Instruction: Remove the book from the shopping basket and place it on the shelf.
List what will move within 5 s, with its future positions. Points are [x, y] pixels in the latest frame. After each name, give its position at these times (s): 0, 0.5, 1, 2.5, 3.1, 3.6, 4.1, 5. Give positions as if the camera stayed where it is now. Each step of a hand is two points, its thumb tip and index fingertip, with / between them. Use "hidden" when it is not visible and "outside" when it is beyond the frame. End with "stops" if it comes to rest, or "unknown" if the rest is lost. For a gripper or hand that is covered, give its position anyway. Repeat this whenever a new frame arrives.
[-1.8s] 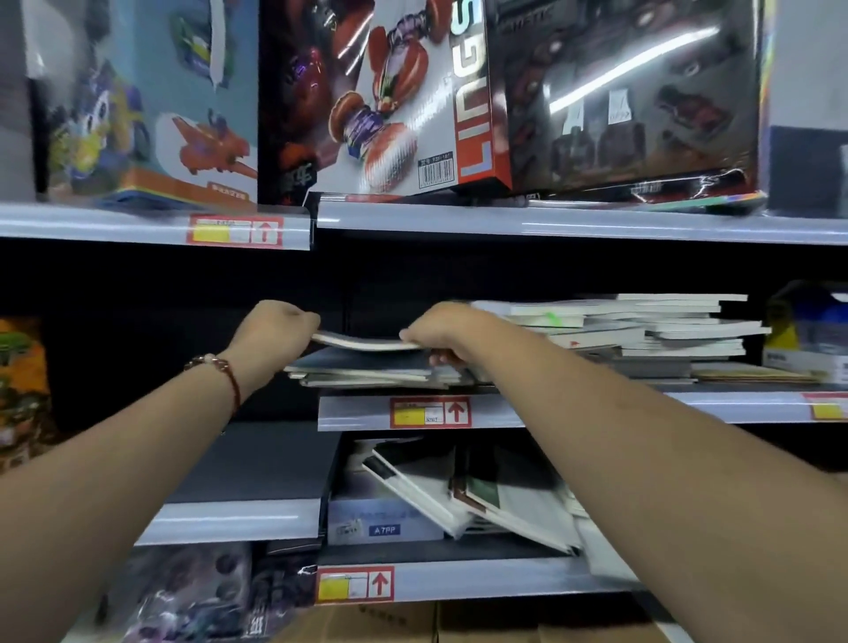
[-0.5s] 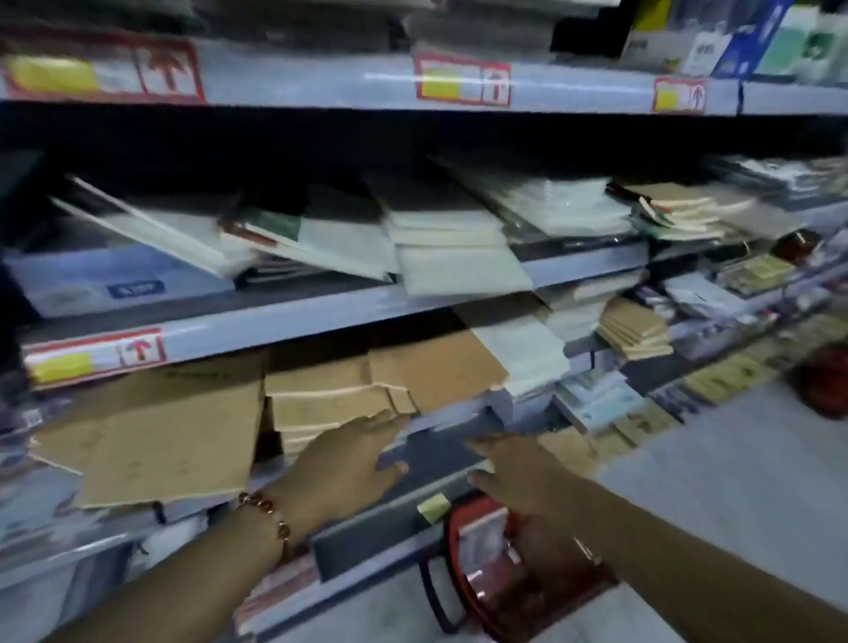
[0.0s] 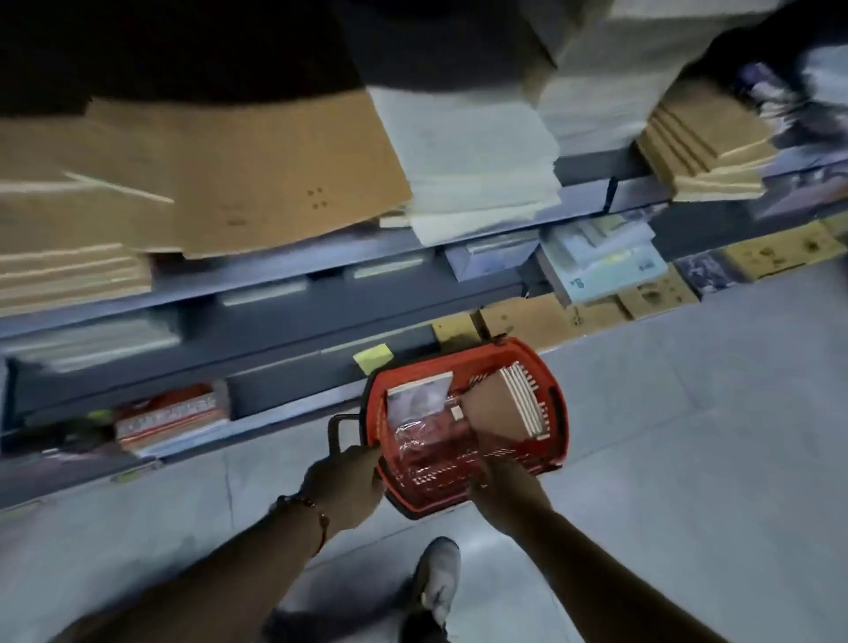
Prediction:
blue Shuangtasi pagoda book: [419, 400] [419, 400] [426, 396] [499, 411] [410, 229] hidden hidden hidden
right hand: [469, 469]/[469, 452] [458, 424]/[457, 419] [460, 416]/[459, 400] [547, 408]/[539, 400] [653, 121]/[625, 20] unknown

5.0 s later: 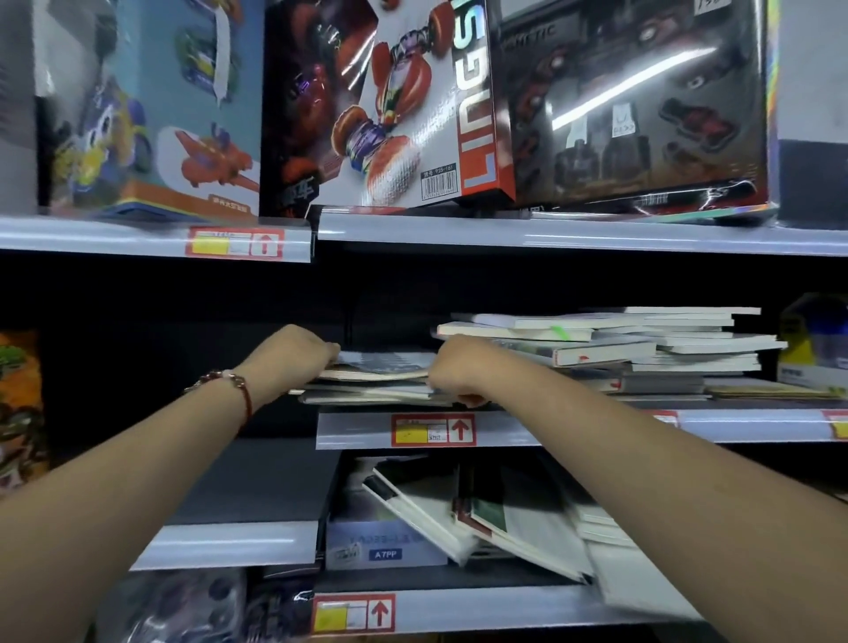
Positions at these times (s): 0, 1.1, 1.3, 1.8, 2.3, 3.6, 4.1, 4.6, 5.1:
blue Shuangtasi pagoda book: [382, 361] hidden hidden hidden hidden hidden hidden hidden [358, 366]
white and brown pagoda book: hidden outside outside outside outside outside outside outside [550, 626]
left hand: [341, 345]/[328, 373] outside outside outside outside outside outside outside outside/[494, 614]
right hand: [440, 382]/[452, 392] outside outside outside outside outside outside outside outside/[603, 614]

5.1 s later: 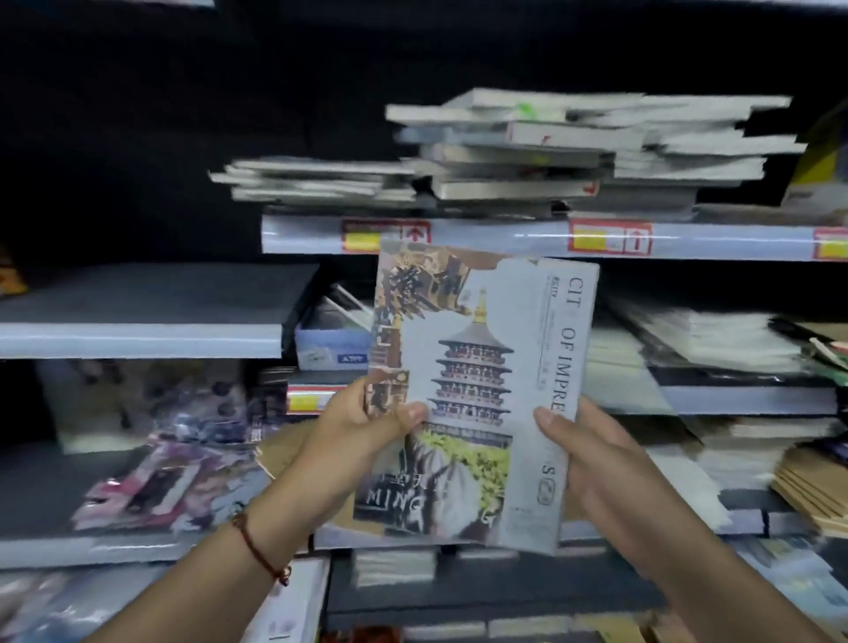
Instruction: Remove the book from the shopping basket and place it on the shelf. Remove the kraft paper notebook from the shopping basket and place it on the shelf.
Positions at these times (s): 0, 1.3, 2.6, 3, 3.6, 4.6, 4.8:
white and brown pagoda book: [474, 395] [258, 132] hidden hidden hidden hidden hidden
left hand: [426, 410]/[421, 382] [161, 87]/[177, 104] [530, 625]/[521, 568] outside outside outside outside
right hand: [537, 418]/[518, 381] [285, 118]/[295, 128] outside outside outside outside outside

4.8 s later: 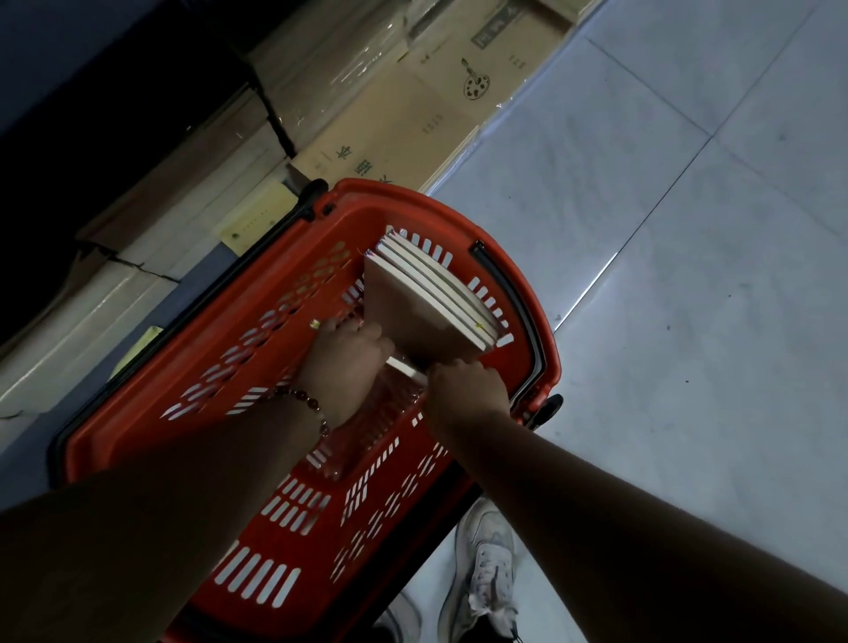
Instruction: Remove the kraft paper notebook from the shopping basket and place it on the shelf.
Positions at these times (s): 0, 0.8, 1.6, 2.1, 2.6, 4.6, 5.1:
kraft paper notebook: [396, 369] [618, 225] hidden hidden hidden hidden hidden
kraft paper notebook: [416, 321] [416, 321] [416, 321] [416, 321] [416, 321] [416, 321] [405, 303]
left hand: [373, 354]/[391, 341] [394, 216]/[382, 204] unknown
right hand: [427, 388]/[436, 387] outside unknown

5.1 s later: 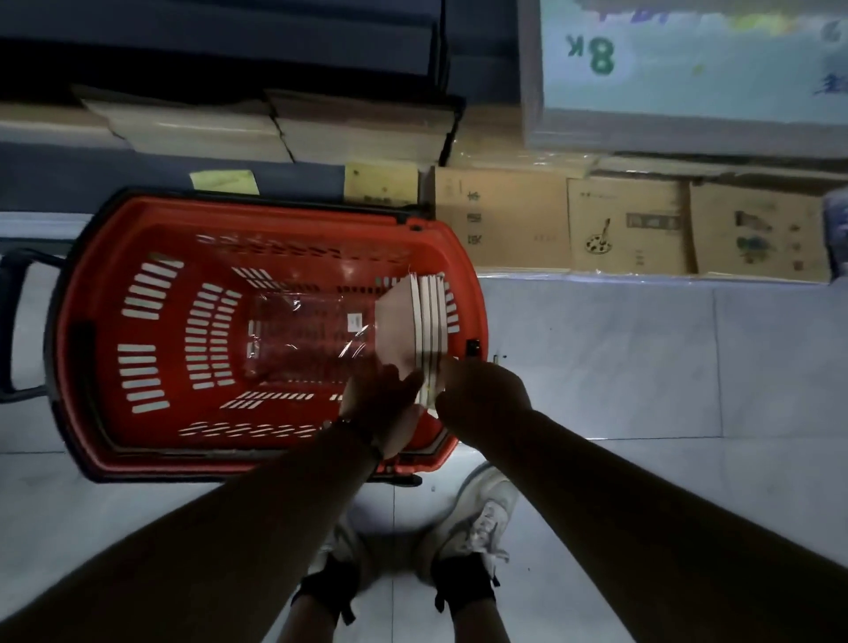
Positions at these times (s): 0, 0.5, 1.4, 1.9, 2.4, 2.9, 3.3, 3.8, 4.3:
kraft paper notebook: [399, 329] [398, 340] [377, 328] [392, 327] hidden hidden hidden hidden hidden
left hand: [423, 399]/[422, 366] [394, 366]/[382, 362] [393, 380]/[405, 383] [316, 341]/[288, 279] unknown
right hand: [438, 387]/[437, 369] [441, 381]/[441, 378] [396, 354]/[399, 353] [467, 322]/[448, 299] unknown

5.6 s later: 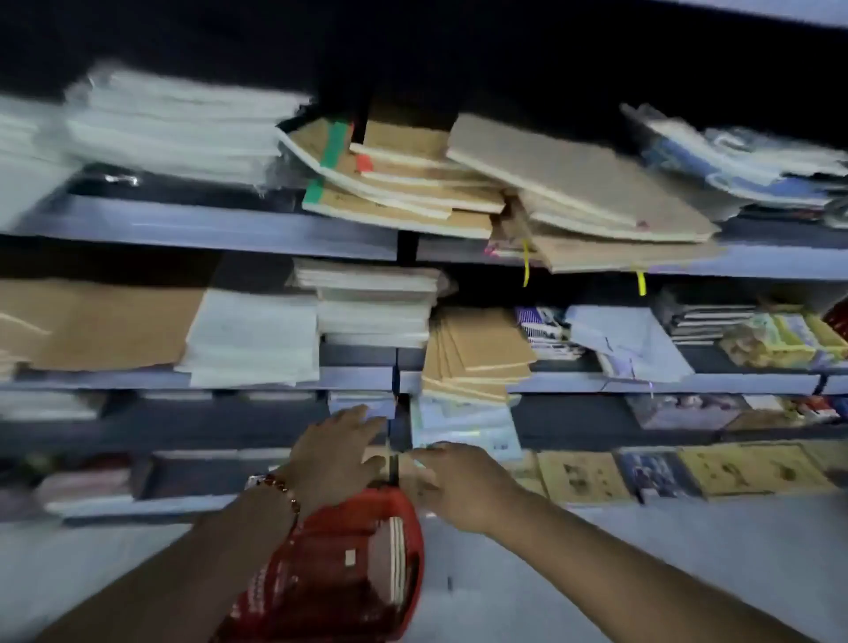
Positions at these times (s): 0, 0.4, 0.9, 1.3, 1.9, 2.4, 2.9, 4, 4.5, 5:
kraft paper notebook: [380, 558] [380, 558] [380, 558] [379, 559] [366, 558] [364, 558] [388, 548] [552, 267] [491, 296] [407, 336]
right hand: [411, 482]/[412, 458] [415, 597]/[418, 579] unknown

